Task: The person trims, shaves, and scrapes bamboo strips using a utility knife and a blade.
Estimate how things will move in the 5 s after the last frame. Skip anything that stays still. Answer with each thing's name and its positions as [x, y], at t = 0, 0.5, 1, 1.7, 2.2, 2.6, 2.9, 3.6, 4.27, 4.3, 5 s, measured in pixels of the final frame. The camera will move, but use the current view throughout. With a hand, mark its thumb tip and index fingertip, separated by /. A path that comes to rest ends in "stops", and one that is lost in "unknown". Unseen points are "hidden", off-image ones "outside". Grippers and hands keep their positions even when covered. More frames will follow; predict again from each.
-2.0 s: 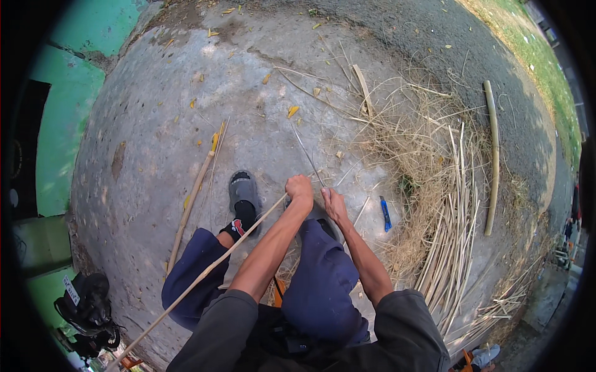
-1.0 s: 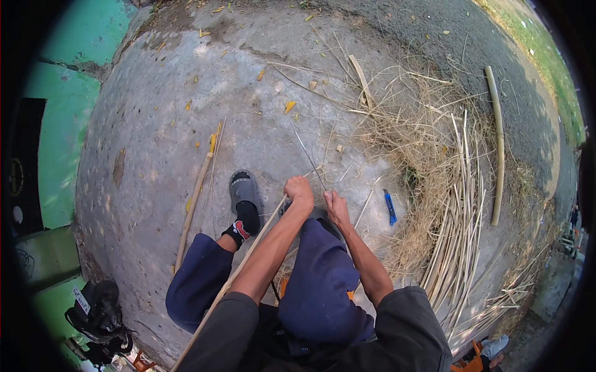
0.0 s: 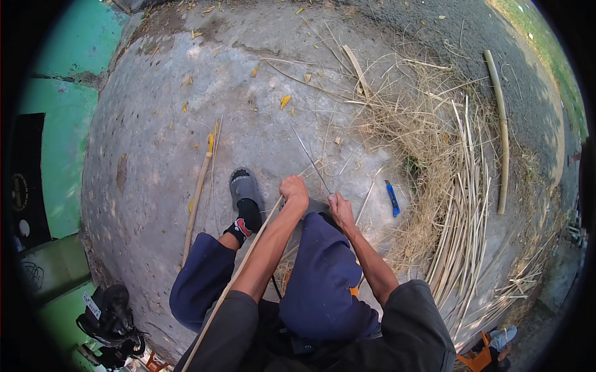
long thin bamboo strip: [263, 228] [264, 225] [271, 227] [290, 230] [305, 228] [211, 217] [183, 223] [154, 308] [177, 347] [173, 345] [153, 335]
long steel blade: [313, 164] [318, 172] [318, 178] [330, 199] [330, 198] [367, 175] [371, 172] [362, 192] stops
left hand: [295, 184]/[294, 184] [297, 184]/[296, 183] [298, 184]/[298, 183] [304, 180]/[307, 181] [311, 182]/[312, 182] [267, 185]/[266, 183] [243, 194]/[243, 193] [196, 305]/[197, 295] [194, 353]/[206, 351] [189, 349]/[200, 347] [173, 338]/[181, 338]
right hand: [329, 198]/[333, 201] [335, 207]/[339, 211] [334, 213]/[337, 216] [341, 220]/[344, 222] [343, 220]/[347, 222] [366, 208]/[372, 210] [370, 202]/[377, 196] [289, 276]/[285, 266] outside outside outside/[275, 371]

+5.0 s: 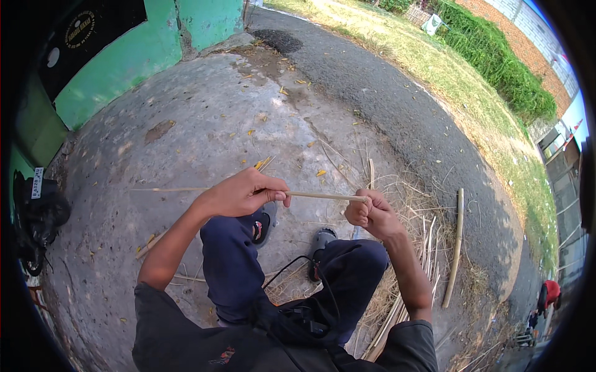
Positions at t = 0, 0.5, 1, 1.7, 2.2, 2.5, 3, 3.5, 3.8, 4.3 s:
long thin bamboo strip: [256, 193] [224, 194] [266, 196] [264, 179] [268, 184] [279, 186] [286, 186] [309, 193] [314, 196] [290, 198]
blue utility knife: hidden hidden hidden hidden [364, 263] [364, 265] [364, 266] [398, 232] [400, 206] [455, 215]
left hand: [280, 199]/[283, 204] [273, 200]/[278, 198] [306, 186]/[303, 195] [286, 178]/[280, 183] [302, 189]/[298, 188] [309, 195]/[306, 194] [314, 198]/[314, 196] [330, 204]/[331, 201] [339, 209]/[339, 207] [315, 212]/[318, 204]
right hand: [361, 202]/[362, 217] [366, 202]/[363, 202] [373, 167]/[371, 177] [407, 217]/[414, 211] [360, 272]/[366, 268] [358, 274]/[363, 273] [356, 271]/[362, 273] [391, 236]/[391, 233] [392, 211]/[387, 207] [444, 208]/[439, 205]

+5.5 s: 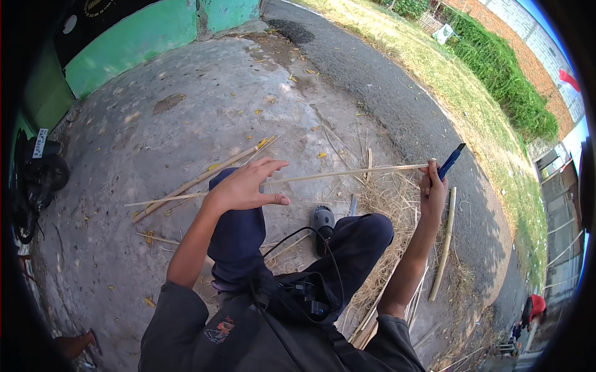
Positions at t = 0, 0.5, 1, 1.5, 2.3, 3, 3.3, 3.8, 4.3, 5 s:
long thin bamboo strip: [284, 180] [294, 174] [315, 178] [315, 179] [312, 180] [304, 223] [287, 201] [328, 191] [334, 185] [325, 177]
blue utility knife: [449, 163] [425, 156] [339, 179] [330, 181] [328, 179] [396, 158] [402, 170] [391, 155] [386, 149] [353, 165]
left hand: [290, 205]/[288, 165] [285, 190]/[289, 195] [318, 182]/[321, 188] [314, 184]/[317, 192] [312, 186]/[311, 194] [285, 236]/[284, 239] [273, 223]/[272, 233] [294, 226]/[292, 233] [340, 178]/[343, 179] [332, 167]/[339, 176]
right hand: [433, 163]/[428, 163] [424, 154]/[420, 153] [339, 181]/[345, 176] [330, 185]/[339, 187] [328, 182]/[340, 187] [393, 160]/[395, 171] [406, 156]/[391, 160] [376, 151]/[372, 152] [370, 147]/[366, 149] [351, 168]/[356, 167]

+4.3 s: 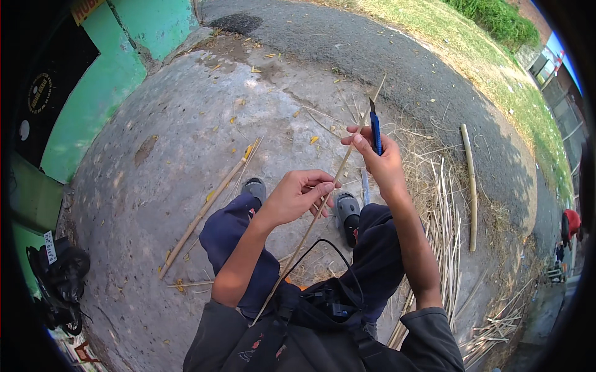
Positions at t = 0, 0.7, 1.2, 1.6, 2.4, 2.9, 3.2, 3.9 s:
long thin bamboo strip: [326, 198] [312, 191] [314, 194] [313, 204] [309, 205] [313, 207] [309, 208] [327, 207]
blue utility knife: [375, 130] [342, 162] [339, 172] [351, 152] [388, 133] [404, 132] [452, 137] [387, 138]
left hand: [330, 188]/[335, 183] [317, 175]/[329, 182] [319, 184]/[325, 197] [322, 190]/[325, 202] [316, 183]/[328, 198] [319, 193]/[326, 205] [316, 192]/[324, 203] [312, 223]/[322, 226]
right hand: [354, 136]/[351, 137] [340, 169]/[346, 162] [337, 179]/[346, 174] [348, 158]/[358, 157] [378, 129]/[366, 130] [384, 129]/[383, 136] [435, 123]/[435, 121] [364, 141]/[361, 140]

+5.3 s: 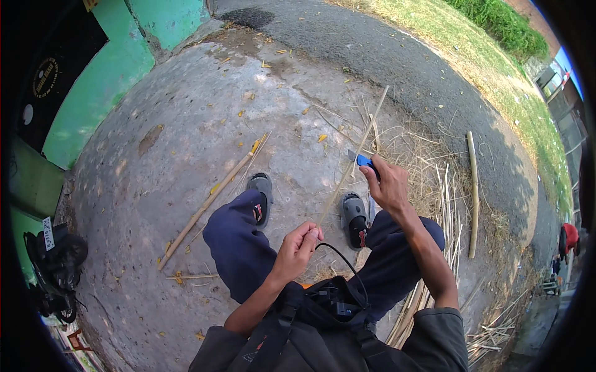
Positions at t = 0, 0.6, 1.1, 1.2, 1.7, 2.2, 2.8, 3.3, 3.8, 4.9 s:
long thin bamboo strip: [321, 219] [307, 241] [277, 223] [288, 219] [307, 232] [283, 242] [333, 215] [325, 204] [315, 201] [313, 204]
blue utility knife: [365, 162] [389, 131] [422, 127] [428, 126] [429, 125] [455, 128] [411, 134] [385, 146] [334, 191] [342, 170]
left hand: [317, 231]/[321, 238] [297, 259]/[300, 266] [267, 254]/[273, 262] [276, 250]/[281, 257] [294, 258]/[297, 265] [268, 269]/[274, 277] [313, 242]/[317, 246] [322, 216]/[324, 218] [315, 204]/[324, 212] [312, 207]/[315, 219]
right hand: [359, 170]/[373, 173] [387, 135]/[397, 143] [432, 127]/[424, 141] [418, 123]/[412, 131] [416, 114]/[406, 116] [442, 127]/[442, 126] [387, 136]/[381, 129] [386, 150]/[382, 140] [331, 199]/[342, 193] [340, 177]/[353, 178]

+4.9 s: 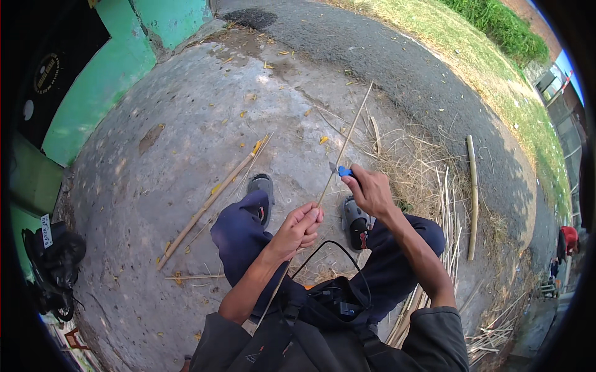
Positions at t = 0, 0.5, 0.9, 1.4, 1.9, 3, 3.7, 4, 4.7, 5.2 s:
long thin bamboo strip: [318, 206] [317, 246] [308, 235] [333, 217] [321, 209] [320, 229] [308, 239] [326, 228] [334, 211] [318, 215]
blue utility knife: [346, 172] [413, 122] [404, 139] [413, 140] [335, 202] [372, 155] [413, 151] [404, 146] [394, 152] [428, 147]
left hand: [317, 208]/[319, 220] [302, 259]/[302, 270] [303, 244]/[306, 254] [323, 234]/[328, 234] [319, 217]/[324, 214] [317, 237]/[325, 232] [306, 252]/[310, 249] [316, 248]/[319, 246] [356, 194]/[356, 179] [336, 190]/[343, 182]
right hand: [343, 179]/[356, 180] [410, 125]/[411, 137] [395, 131]/[383, 130] [396, 134]/[392, 132] [333, 209]/[344, 202] [366, 161]/[375, 165] [422, 128]/[401, 132] [384, 149]/[382, 140] [375, 158]/[380, 151] [425, 143]/[429, 143]

